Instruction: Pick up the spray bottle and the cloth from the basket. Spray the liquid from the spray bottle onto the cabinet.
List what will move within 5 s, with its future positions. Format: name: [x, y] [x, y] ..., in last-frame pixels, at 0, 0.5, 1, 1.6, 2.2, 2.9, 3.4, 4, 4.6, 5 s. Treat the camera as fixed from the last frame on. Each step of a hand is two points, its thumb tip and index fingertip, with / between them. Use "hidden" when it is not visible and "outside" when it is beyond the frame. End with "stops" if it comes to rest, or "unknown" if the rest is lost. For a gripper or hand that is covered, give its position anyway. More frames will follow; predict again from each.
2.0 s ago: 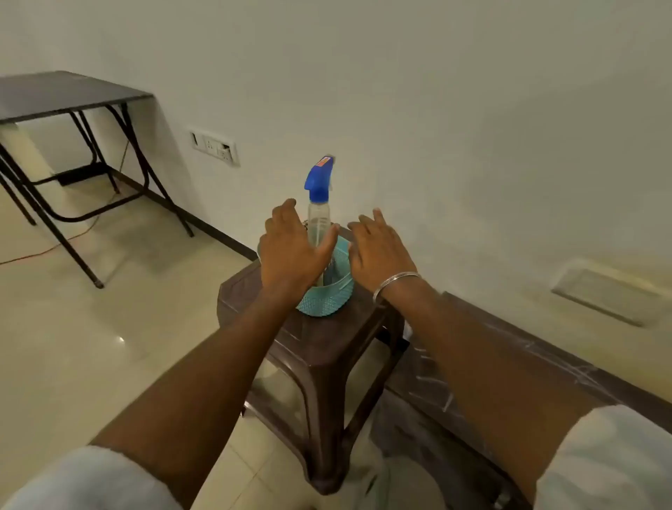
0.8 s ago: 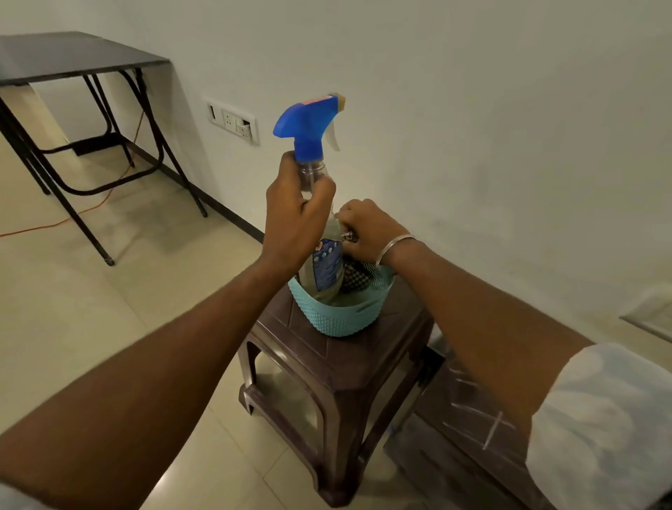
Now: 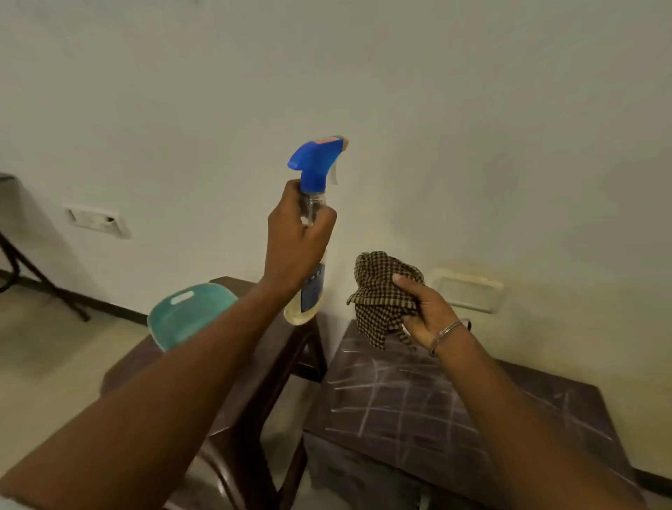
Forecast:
clear spray bottle with blue nozzle: [310, 240] [460, 417] [483, 457] [473, 452] [475, 442] [468, 442] [443, 401] [251, 258] [182, 280] [190, 291]
black and beige checkered cloth: [383, 294] [514, 391] [554, 420] [559, 425] [558, 421] [556, 423] [513, 382] [324, 272] [297, 305] [280, 320]
left hand: [324, 210]/[321, 198] [486, 399]/[495, 383] [558, 432]/[532, 420] [554, 425]/[526, 406] [539, 409]/[524, 408] [525, 415]/[518, 412] [510, 365]/[476, 365] [279, 162]/[268, 155] [189, 217]/[182, 210] [212, 253]/[200, 258]
right hand: [391, 281]/[382, 279] [531, 386]/[518, 378] [590, 412]/[560, 398] [598, 421]/[569, 403] [596, 420]/[572, 404] [596, 421]/[567, 402] [553, 379]/[519, 360] [354, 252]/[336, 242] [318, 284]/[303, 276] [301, 300]/[287, 291]

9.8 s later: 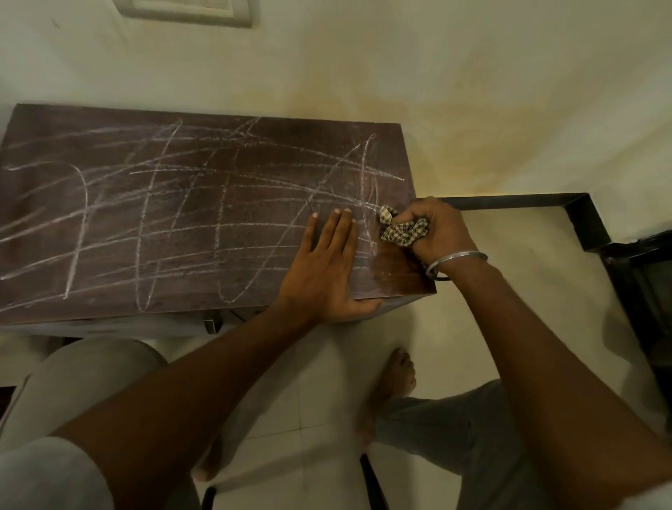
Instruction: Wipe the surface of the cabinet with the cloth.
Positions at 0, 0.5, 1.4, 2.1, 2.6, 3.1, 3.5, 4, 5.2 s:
black and beige checkered cloth: [404, 229] [402, 226] [392, 171] [385, 153] [392, 178] [386, 142] [389, 127] [366, 132] [364, 137]
left hand: [384, 296]/[350, 222] [390, 296]/[355, 222] [388, 296]/[356, 212] [382, 297]/[356, 200] [383, 294]/[356, 196] [384, 295]/[357, 196] [383, 296]/[357, 196] [382, 295]/[357, 198] [373, 294]/[348, 197]
right hand: [398, 239]/[393, 222] [399, 239]/[391, 223] [391, 182]/[383, 168] [381, 165]/[377, 150] [391, 190]/[380, 175] [392, 155]/[378, 136] [388, 137]/[383, 125] [368, 144]/[360, 122] [368, 148]/[351, 137]

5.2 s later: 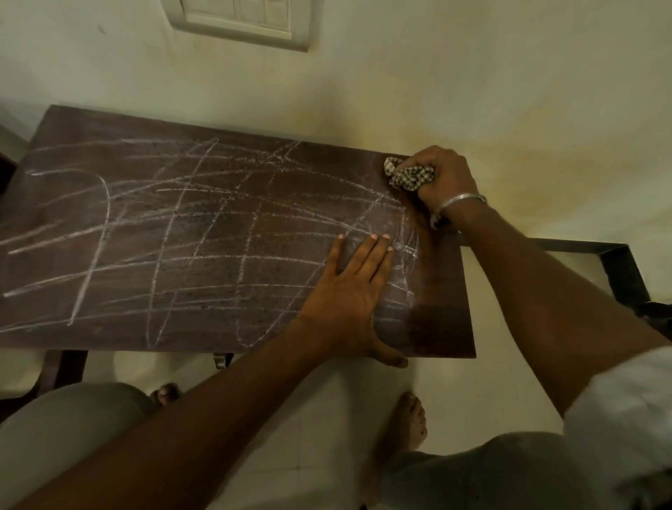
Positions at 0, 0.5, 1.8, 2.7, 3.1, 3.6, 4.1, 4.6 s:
black and beige checkered cloth: [411, 176] [409, 191] [414, 247] [413, 296] [416, 310] [413, 339] [410, 342] [392, 314]
left hand: [409, 357]/[389, 242] [408, 359]/[391, 244] [407, 360]/[384, 245] [411, 365]/[383, 245] [406, 362]/[380, 247] [386, 364]/[364, 253] [389, 363]/[366, 248] [379, 364]/[370, 247]
right hand: [414, 188]/[396, 174] [409, 200]/[395, 187] [417, 260]/[399, 242] [412, 304]/[394, 286] [416, 321]/[397, 301] [418, 355]/[394, 333] [416, 355]/[389, 334] [396, 329]/[385, 304]

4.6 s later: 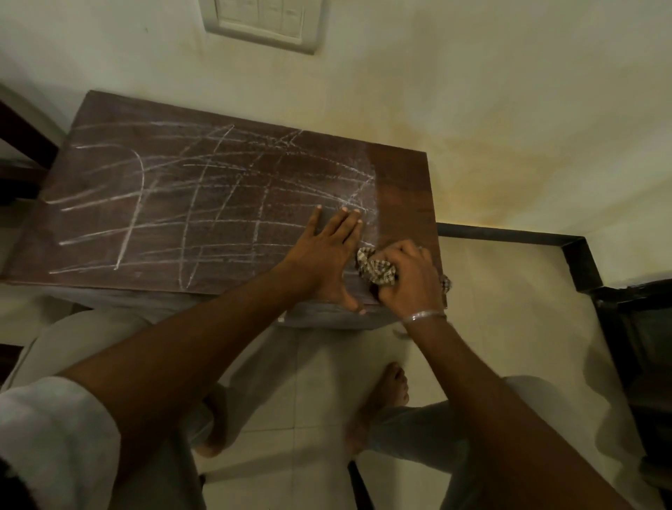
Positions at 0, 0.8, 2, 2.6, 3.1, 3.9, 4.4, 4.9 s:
black and beige checkered cloth: [378, 269] [368, 288] [370, 247] [369, 236] [368, 221] [368, 217] [370, 197] [366, 189]
left hand: [368, 308]/[360, 216] [360, 308]/[352, 211] [351, 305]/[344, 202] [341, 301]/[338, 210] [351, 302]/[335, 230] [350, 302]/[332, 241] [350, 298]/[331, 234] [350, 304]/[330, 238]
right hand: [381, 282]/[373, 261] [366, 304]/[366, 280] [370, 261]/[368, 238] [367, 250]/[368, 230] [366, 231]/[364, 213] [368, 229]/[366, 212] [370, 211]/[368, 193] [371, 204]/[366, 187]

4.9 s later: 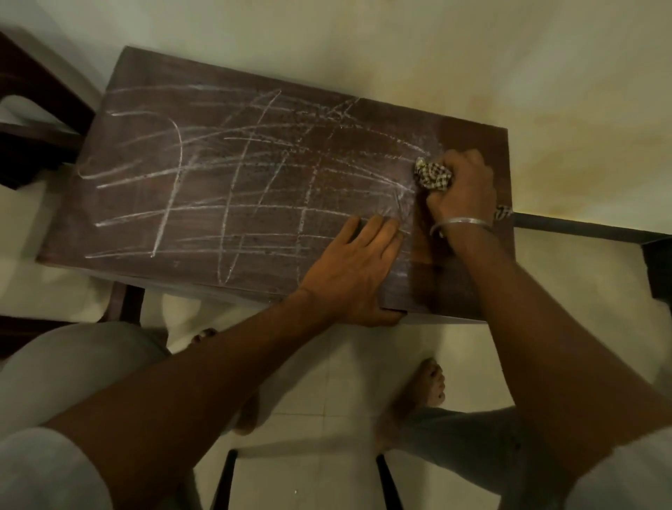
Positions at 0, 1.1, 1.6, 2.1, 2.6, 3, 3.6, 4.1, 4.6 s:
black and beige checkered cloth: [433, 175] [437, 160] [437, 138] [438, 119] [424, 110] [417, 129] [415, 136] [407, 159] [401, 197]
left hand: [405, 312]/[385, 232] [405, 311]/[390, 235] [405, 312]/[388, 233] [405, 311]/[389, 234] [404, 311]/[389, 233] [405, 313]/[389, 234] [406, 312]/[391, 233] [370, 306]/[351, 239] [372, 307]/[354, 238]
right hand: [438, 193]/[433, 171] [441, 173]/[432, 152] [441, 151]/[433, 131] [444, 133]/[436, 112] [428, 123]/[419, 106] [417, 137]/[409, 125] [419, 148]/[406, 132] [413, 176]/[398, 152] [406, 214]/[391, 187]

